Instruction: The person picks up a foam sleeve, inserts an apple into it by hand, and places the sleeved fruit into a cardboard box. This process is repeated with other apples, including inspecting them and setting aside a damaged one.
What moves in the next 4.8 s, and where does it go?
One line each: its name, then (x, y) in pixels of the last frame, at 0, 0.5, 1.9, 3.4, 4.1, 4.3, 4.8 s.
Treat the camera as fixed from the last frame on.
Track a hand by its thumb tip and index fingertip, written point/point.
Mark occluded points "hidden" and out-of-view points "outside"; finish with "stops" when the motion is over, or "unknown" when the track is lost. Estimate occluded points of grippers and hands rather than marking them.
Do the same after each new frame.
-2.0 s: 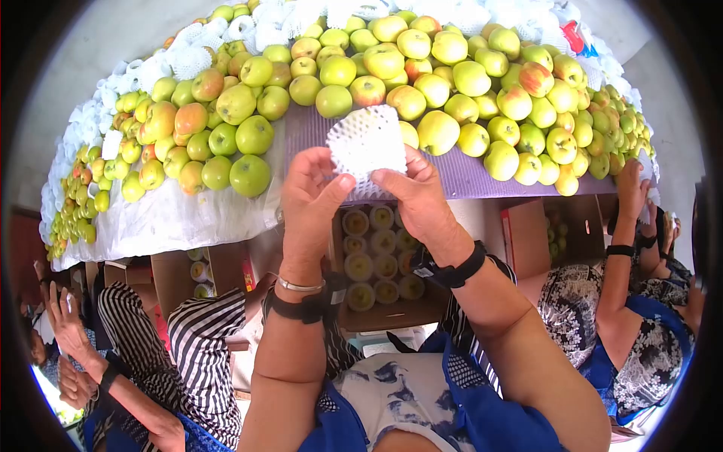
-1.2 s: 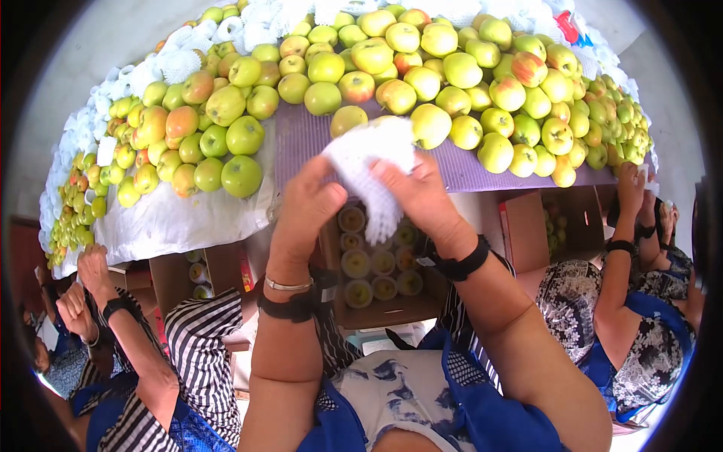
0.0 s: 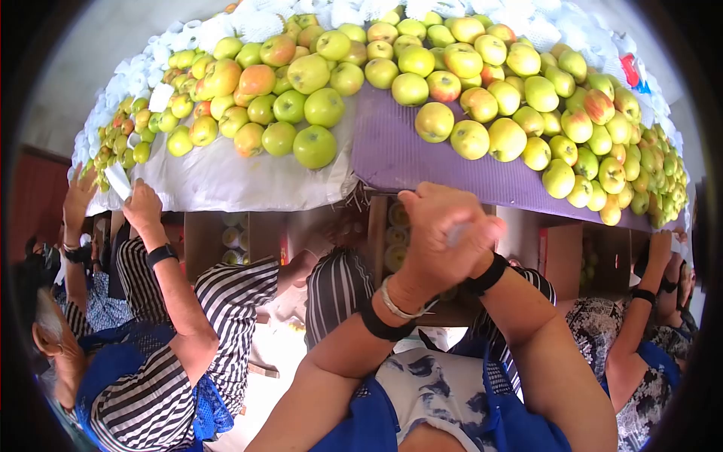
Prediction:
white foam net sleeve: (456, 234) hidden (364, 131) (376, 131) (385, 135) (390, 133) (415, 137)
yellow apple with red blush: (469, 139) (469, 139) (472, 145) (471, 161) (468, 160) (447, 186) (446, 160)
left hand: (494, 221)/(474, 230) (469, 251)/(451, 246) (334, 157)/(337, 140) (353, 148)/(354, 142) (376, 144)/(368, 143) (387, 144)/(375, 147) (414, 154)/(408, 145)
right hand: (400, 215)/(404, 202) (394, 221)/(397, 214) (472, 163)/(489, 130) (468, 174)/(475, 137) (500, 185)/(460, 138) (480, 221)/(435, 151) (471, 174)/(439, 141)

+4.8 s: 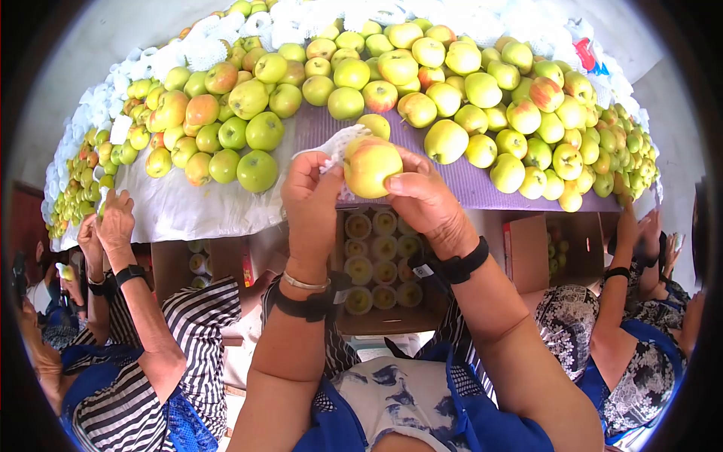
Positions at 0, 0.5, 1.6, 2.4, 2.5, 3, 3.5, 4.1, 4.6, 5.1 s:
white foam net sleeve: (337, 149) (338, 143) (355, 129) (359, 130) (361, 131) (368, 156) (377, 161) (378, 169) (355, 146) (339, 159)
yellow apple with red blush: (372, 167) (377, 162) (354, 156) (353, 153) (352, 152) (356, 166) (364, 169) (374, 176) (353, 158) (340, 157)
left hand: (337, 166)/(331, 158) (352, 179)/(348, 172) (343, 170)/(330, 142) (347, 169)/(328, 137) (346, 170)/(330, 138) (349, 167)/(350, 145) (354, 169)/(357, 148) (379, 182)/(361, 145) (341, 174)/(334, 144) (307, 166)/(330, 133)
right hand: (389, 180)/(359, 150) (376, 186)/(369, 153) (384, 160)/(388, 142) (385, 173)/(387, 164) (375, 181)/(375, 168) (402, 145)/(419, 128) (404, 146)/(407, 143) (401, 155)/(398, 139) (355, 188)/(352, 171) (370, 180)/(380, 180)

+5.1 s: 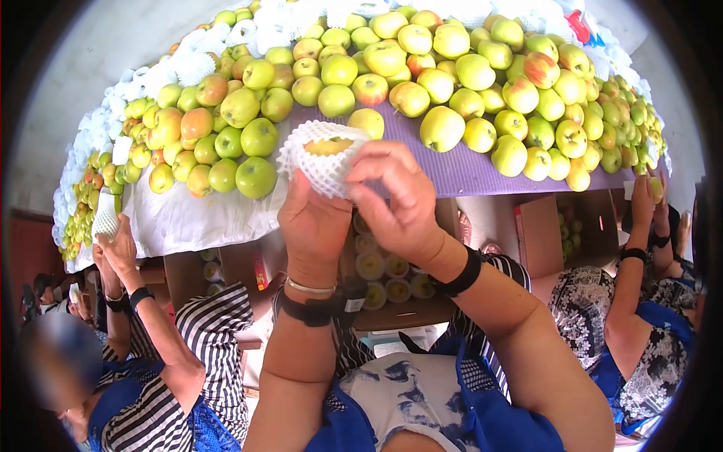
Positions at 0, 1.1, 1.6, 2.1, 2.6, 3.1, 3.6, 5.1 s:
white foam net sleeve: (323, 162) (380, 178) (354, 166) (345, 159) (383, 175) (376, 184) (379, 245) (364, 237)
yellow apple with red blush: (327, 158) (385, 177) (354, 155) (345, 150) (385, 174) (377, 184) (383, 245) (366, 237)
left hand: (294, 172)/(315, 136) (361, 200)/(351, 142) (320, 169)/(340, 133) (309, 161)/(334, 131) (368, 169)/(369, 151) (352, 177)/(362, 160) (255, 176)/(303, 157) (262, 194)/(289, 178)
right hand: (355, 180)/(364, 180) (401, 125)/(389, 140) (401, 137)/(396, 146) (385, 166)/(394, 149) (398, 164)/(385, 158) (389, 186)/(373, 173) (392, 252)/(375, 232) (365, 238)/(371, 218)

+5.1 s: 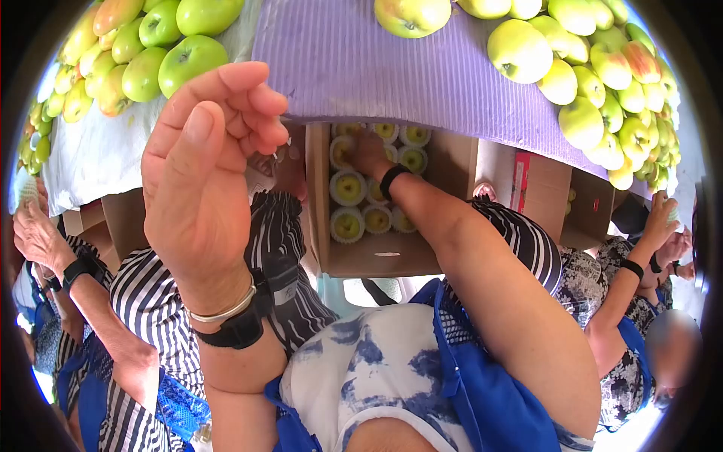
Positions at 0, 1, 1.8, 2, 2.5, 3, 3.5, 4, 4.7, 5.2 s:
white foam net sleeve: hidden hidden hidden hidden outside outside (469, 13) (455, 76) (435, 80) (371, 111)
left hand: (174, 118)/(253, 71) (214, 79)/(261, 56) (207, 60)/(243, 38) (186, 62)/(224, 35) (139, 47)/outside (350, 16)/outside (452, 45)/outside (373, 5)/outside (478, 98)/(430, 4) (341, 19)/outside
right hand: (346, 155)/(356, 131) (494, 194)/(479, 160) unknown

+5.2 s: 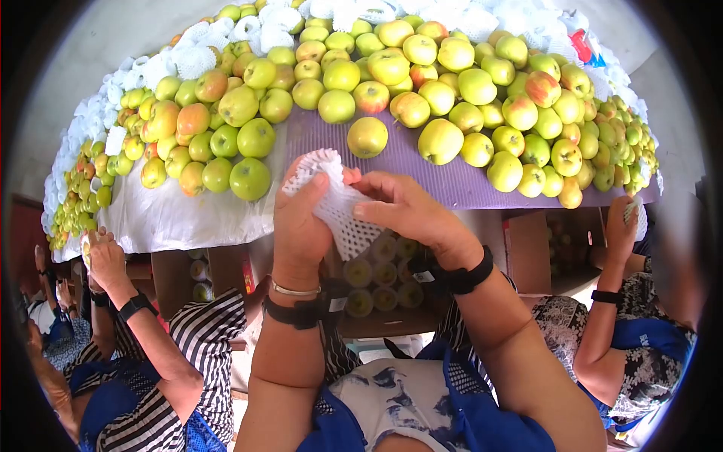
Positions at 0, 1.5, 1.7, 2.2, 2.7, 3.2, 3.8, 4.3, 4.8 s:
white foam net sleeve: (337, 203) (325, 233) (325, 239) (326, 259) (321, 267) (305, 238) (322, 210) (331, 209) (260, 180)
left hand: (319, 175)/(331, 151) (284, 189)/(312, 212) (356, 242)/(368, 262) (198, 252)/(281, 282) (191, 240)/(265, 280) (195, 220)/(273, 222) (289, 207)/(296, 183) (304, 199)/(309, 188) (226, 193)/(230, 179)
right hand: (353, 220)/(343, 192) (315, 246)/(320, 236) (323, 240)/(331, 230) (312, 265)/(322, 254) (310, 270)/(324, 259) (313, 253)/(320, 245) (338, 247)/(336, 232) (350, 242)/(341, 226) (368, 157)/(373, 129)

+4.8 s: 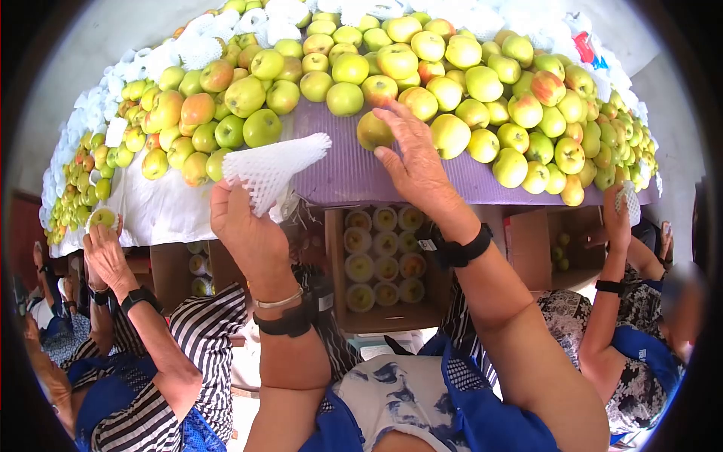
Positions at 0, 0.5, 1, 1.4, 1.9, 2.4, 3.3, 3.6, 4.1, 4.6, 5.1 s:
white foam net sleeve: (271, 168) (272, 166) (276, 160) (284, 159) (297, 160) (311, 156) (338, 144) (323, 165) (334, 146) (307, 139) (273, 136)
yellow-green apple: (376, 130) (390, 138) (374, 154) (382, 146) (371, 163) (349, 184) (368, 154) (343, 169) (330, 160) (301, 156) (272, 153)
pale yellow streaked apple: hidden hidden hidden (481, 117) (481, 117) (481, 117) (481, 117) (481, 117) (476, 113) (467, 105) (353, 135)
light green apple: hidden hidden hidden hidden (512, 133) (512, 133) (512, 133) (512, 133) (516, 124) (503, 109) (387, 110)
left hand: (235, 182)/(240, 167) (242, 181)/(243, 168) (262, 176)/(253, 165) (273, 169)/(262, 163) (291, 165)/(279, 164) (315, 169)/(304, 164) (345, 184)/(336, 170) (345, 181)/(325, 148) (317, 168)/(308, 144) (281, 164)/(277, 139) (261, 168)/(246, 144)
right hand: (380, 149)/(385, 121) (382, 161)/(392, 125) (379, 172)/(373, 141) (403, 177)/(383, 116) (390, 190)/(356, 131) (360, 197)/(333, 159) (350, 181)/(372, 126) (346, 194)/(352, 135) (461, 127)/(501, 115) (449, 119)/(483, 103) (353, 157)/(365, 117)

